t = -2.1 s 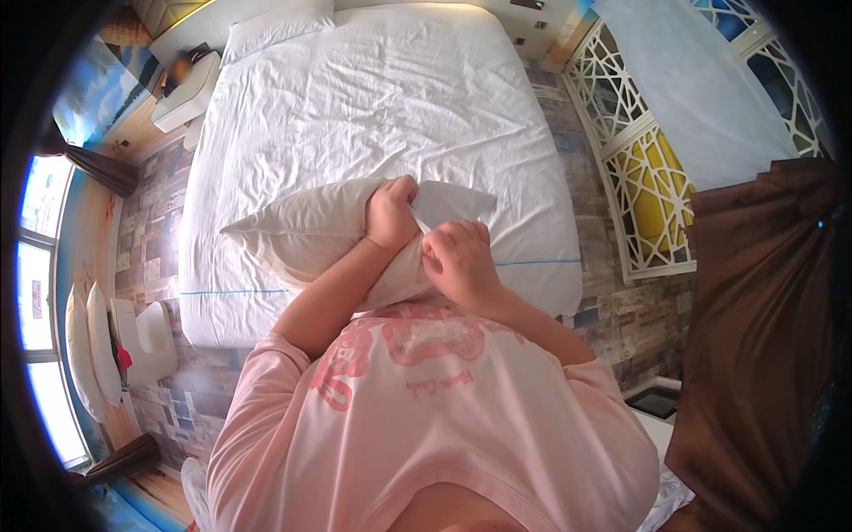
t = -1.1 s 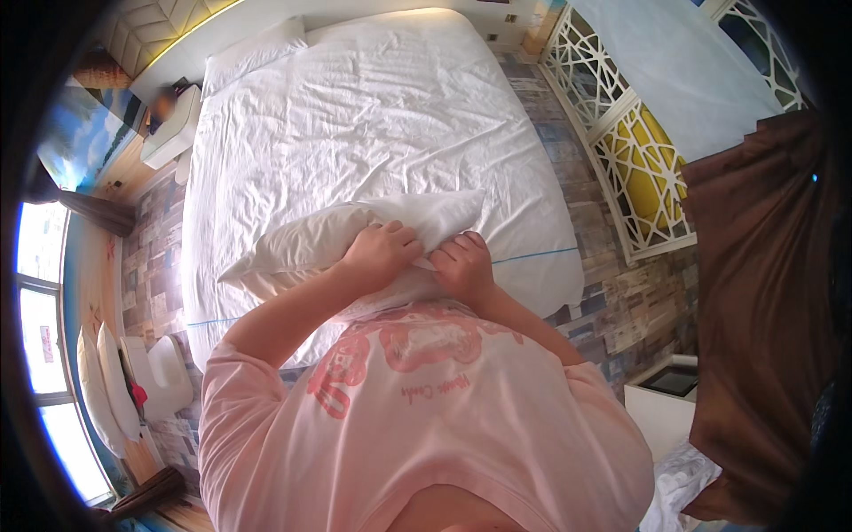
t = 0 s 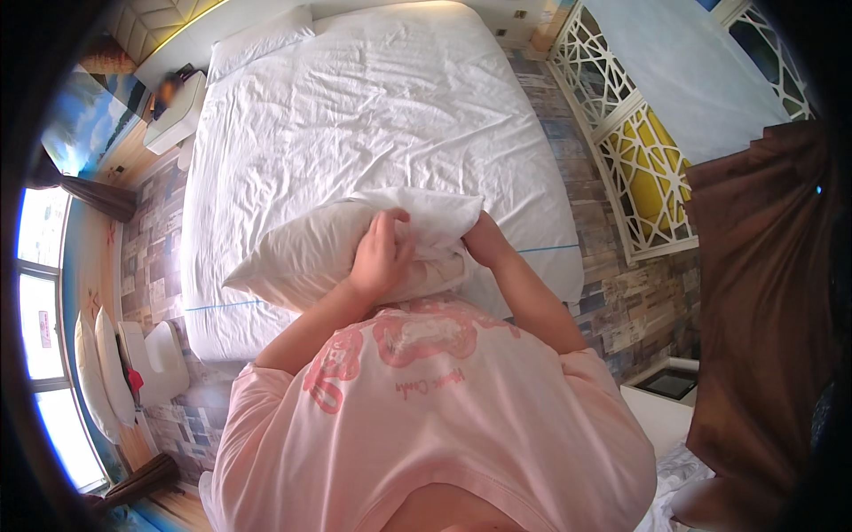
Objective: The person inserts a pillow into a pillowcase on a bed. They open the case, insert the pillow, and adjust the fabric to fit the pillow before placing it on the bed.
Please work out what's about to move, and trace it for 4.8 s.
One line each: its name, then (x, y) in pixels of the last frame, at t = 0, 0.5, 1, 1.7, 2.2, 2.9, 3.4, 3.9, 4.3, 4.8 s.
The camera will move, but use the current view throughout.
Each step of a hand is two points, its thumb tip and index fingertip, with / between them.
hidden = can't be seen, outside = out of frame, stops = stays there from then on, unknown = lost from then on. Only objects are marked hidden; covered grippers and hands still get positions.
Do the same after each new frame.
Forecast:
left hand: (416, 244)/(414, 226) (429, 238)/(418, 224) (421, 260)/(421, 231) (410, 243)/(406, 221) (409, 247)/(408, 233) (412, 248)/(404, 233) (413, 216)/(411, 203) (408, 222)/(404, 215) (400, 220)/(396, 211) (401, 219)/(396, 211)
right hand: (446, 223)/(437, 215) (443, 213)/(438, 206) (437, 225)/(427, 225) (431, 218)/(422, 214) (434, 224)/(424, 220) (420, 223)/(425, 215) (437, 217)/(430, 204) (428, 217)/(415, 214) (406, 240)/(405, 217) (423, 234)/(424, 221)

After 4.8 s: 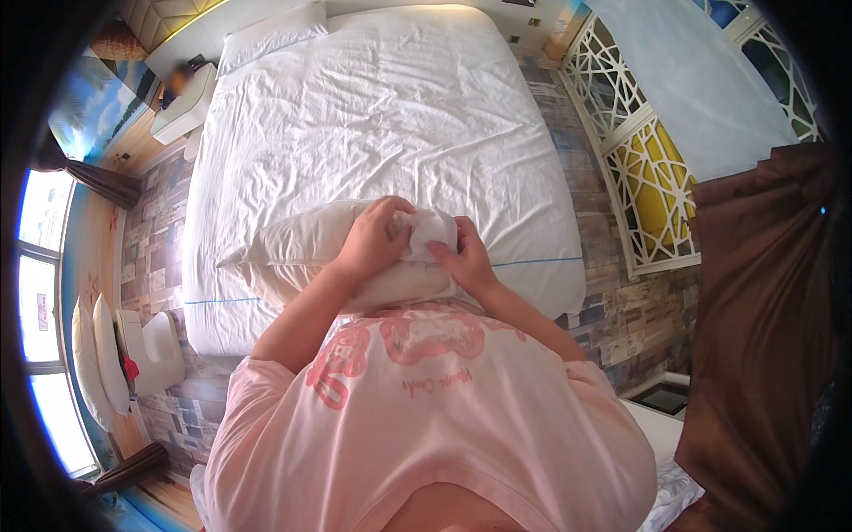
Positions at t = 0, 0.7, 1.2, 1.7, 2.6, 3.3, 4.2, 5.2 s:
pillow in white pillowcase: (353, 255) (345, 255) (360, 259) (389, 253) (415, 265) (395, 258) (383, 252) (375, 259)
left hand: (411, 226)/(406, 218) (427, 244)/(416, 226) (379, 233)/(377, 190) (342, 261)/(337, 255) (420, 283)/(423, 283) (376, 271)/(350, 243) (361, 277)/(355, 273) (356, 294)/(354, 277)
right hand: (432, 243)/(434, 229) (440, 254)/(443, 250) (434, 235)/(437, 220) (458, 231)/(464, 200) (403, 214)/(398, 211) (393, 227)/(394, 221) (378, 270)/(363, 246) (353, 261)/(360, 252)

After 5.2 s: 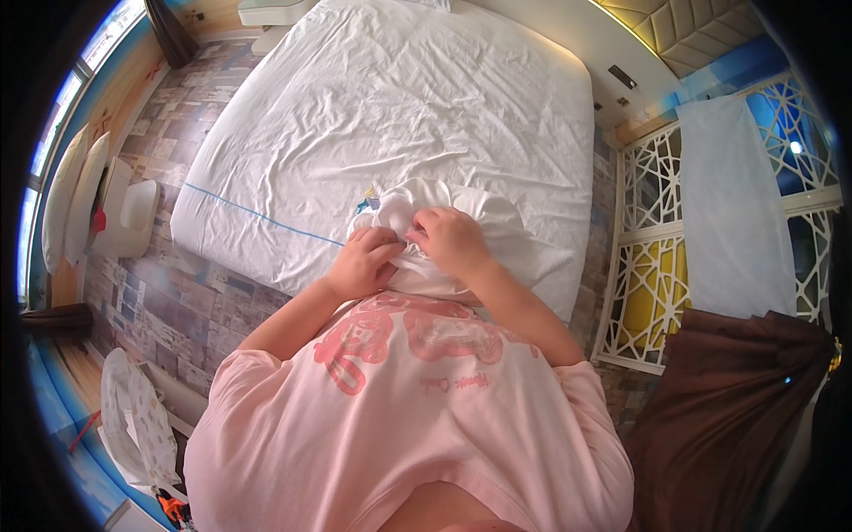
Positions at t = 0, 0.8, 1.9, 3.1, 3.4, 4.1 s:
pillow in white pillowcase: (431, 242) (434, 242) (444, 226) (461, 223) (446, 217) (447, 211)
left hand: (393, 265)/(403, 248) (390, 231)/(388, 230) (430, 255)/(446, 232) (418, 229)/(423, 225) (400, 212)/(403, 203) (417, 239)/(424, 225)
right hand: (410, 234)/(421, 228) (407, 246)/(419, 233) (435, 158)/(448, 143) (535, 247)/(539, 237) (483, 263)/(484, 263) (463, 254)/(462, 250)

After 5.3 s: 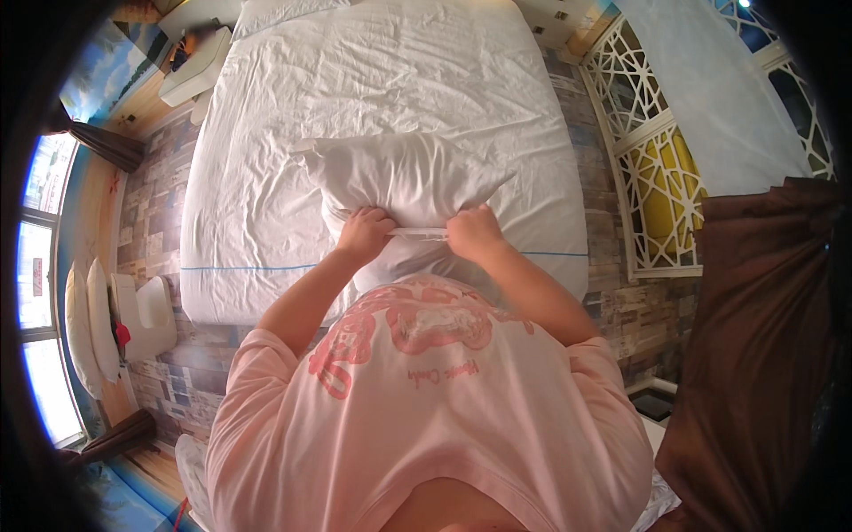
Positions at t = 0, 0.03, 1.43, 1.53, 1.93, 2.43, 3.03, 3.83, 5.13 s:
pillow in white pillowcase: (410, 206) (411, 206) (416, 195) (420, 203) (420, 216) (420, 207) (426, 209) (428, 194) (410, 191)
left hand: (388, 236)/(394, 228) (386, 234)/(391, 227) (376, 272)/(371, 262) (375, 248)/(365, 242) (366, 218)/(348, 208) (337, 235)/(339, 228) (386, 230)/(388, 220) (412, 236)/(420, 228) (489, 189)/(478, 174)
right hand: (455, 233)/(455, 234) (459, 231)/(460, 232) (410, 126)/(441, 135) (414, 143)/(443, 154) (415, 168)/(437, 169) (441, 144)/(458, 153) (431, 146)/(450, 151) (424, 129)/(441, 142) (461, 253)/(460, 250)

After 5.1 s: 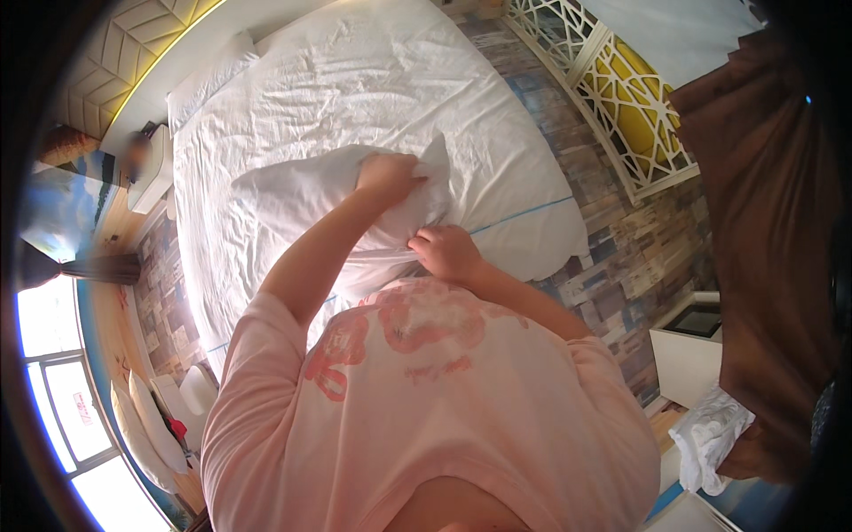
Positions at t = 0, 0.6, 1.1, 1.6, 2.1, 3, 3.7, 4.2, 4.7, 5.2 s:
pillow in white pillowcase: (353, 213) (349, 213) (357, 203) (353, 204) (377, 215) (389, 200) (349, 219) (353, 215) (366, 205) (384, 199)
left hand: (423, 179)/(409, 169) (388, 162)/(379, 155) (374, 259)/(370, 243) (300, 253)/(293, 254) (336, 261)/(296, 228) (436, 271)/(443, 250) (333, 243)/(317, 226) (335, 251)/(319, 238) (369, 227)/(363, 210) (378, 188)/(362, 176)
right hand: (421, 250)/(419, 248) (424, 258)/(428, 258) (420, 220)/(421, 217) (431, 190)/(433, 178) (366, 208)/(377, 190) (529, 149)/(514, 147) (395, 223)/(392, 202) (407, 228)/(403, 210) (440, 204)/(442, 184) (432, 207)/(436, 188)

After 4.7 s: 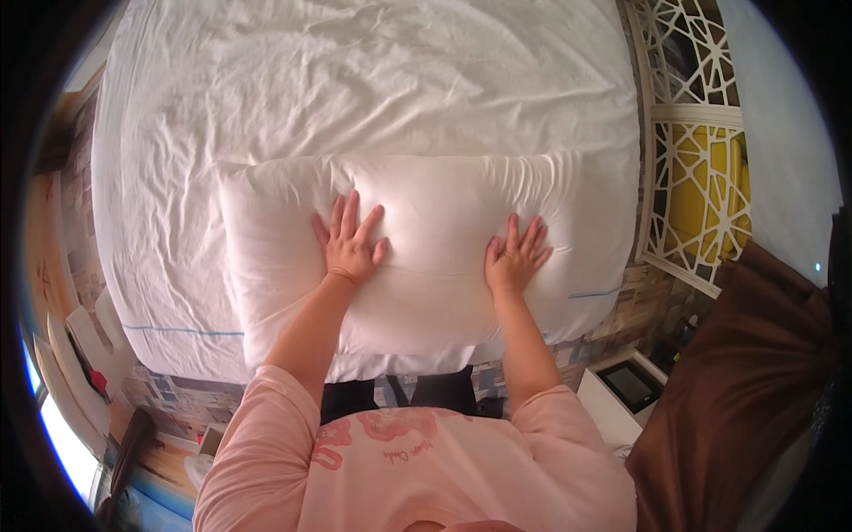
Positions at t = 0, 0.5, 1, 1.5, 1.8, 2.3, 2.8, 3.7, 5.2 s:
pillow in white pillowcase: (406, 250) (442, 250) (479, 318) (488, 437) (550, 498) (654, 459) (704, 417) (782, 289) hidden
left hand: (380, 238)/(378, 208) (419, 186)/(399, 151) (458, 298)/(419, 280) (473, 404)/(450, 387) (521, 452)/(503, 439) (620, 438)/(621, 428) (668, 399)/(673, 393) (747, 279)/(746, 274) unknown
right hand: (494, 239)/(511, 214) (478, 233)/(495, 207) (503, 323)/(502, 301) unknown

